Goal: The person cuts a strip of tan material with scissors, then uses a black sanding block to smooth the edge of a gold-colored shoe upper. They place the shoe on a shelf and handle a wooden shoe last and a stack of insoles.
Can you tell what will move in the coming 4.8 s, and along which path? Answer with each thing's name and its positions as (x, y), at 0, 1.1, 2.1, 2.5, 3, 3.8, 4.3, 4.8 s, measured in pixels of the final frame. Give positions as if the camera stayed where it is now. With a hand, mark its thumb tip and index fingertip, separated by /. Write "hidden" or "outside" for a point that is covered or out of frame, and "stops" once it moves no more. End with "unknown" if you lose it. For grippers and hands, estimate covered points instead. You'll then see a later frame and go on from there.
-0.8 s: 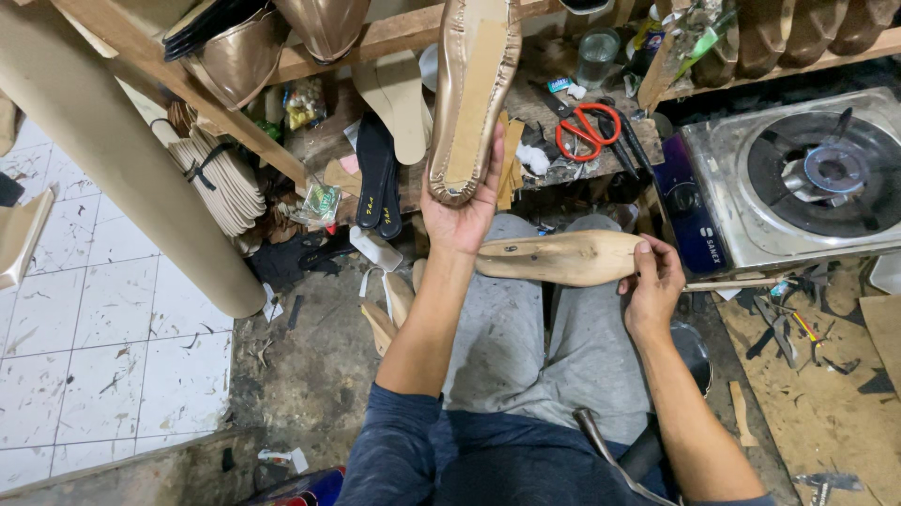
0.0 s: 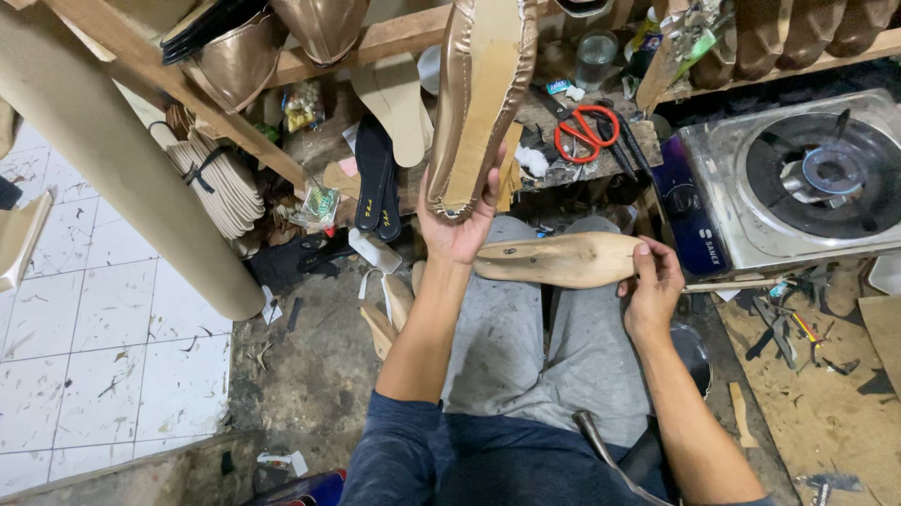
gold shoe upper on a last: (479, 96) (514, 119) (592, 147) (628, 190) (643, 194) (668, 212) (683, 216) (712, 222)
left hand: (428, 161)/(465, 133) (502, 199)/(480, 154) (575, 252)/(523, 228) (593, 298)/(608, 269) (609, 335)/(617, 316) (631, 356)/(613, 321) (655, 338)/(624, 282) (681, 339)/(665, 295)
right hand: (644, 246)/(640, 241) (643, 245)/(639, 241) (604, 263)/(627, 199) (672, 222)/(604, 204) (652, 231)/(591, 203) (656, 243)/(609, 210) (646, 244)/(617, 214) (650, 243)/(636, 233)

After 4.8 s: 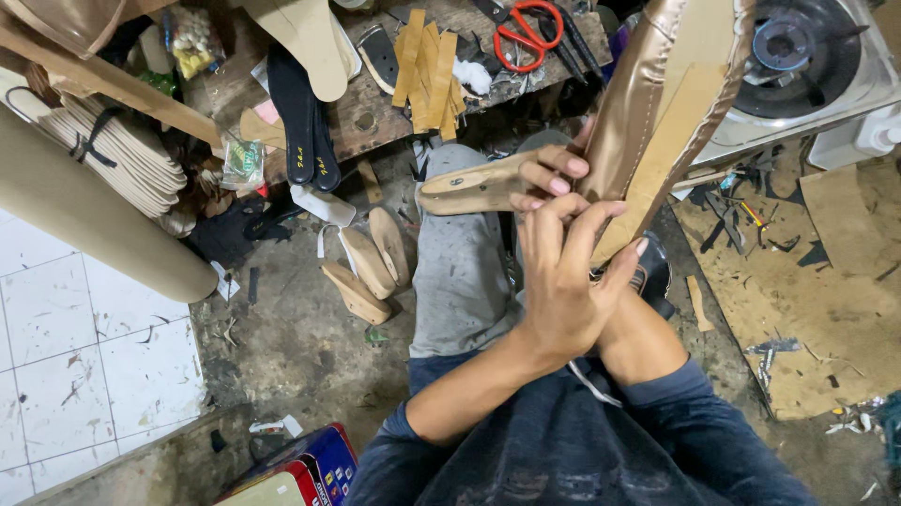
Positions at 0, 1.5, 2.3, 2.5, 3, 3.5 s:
gold shoe upper on a last: (663, 112) (682, 121) (688, 125) (688, 117) (668, 122) (640, 117)
left hand: (637, 247)/(617, 203) (628, 228)/(664, 202) (639, 239)/(654, 207) (623, 249)/(665, 196) (636, 258)/(629, 179) (603, 212)/(584, 163)
right hand: (600, 149)/(584, 139) (600, 180)/(572, 177) (612, 181)/(571, 173) (612, 185)/(568, 176) (620, 170)/(569, 157) (622, 166)/(572, 148)

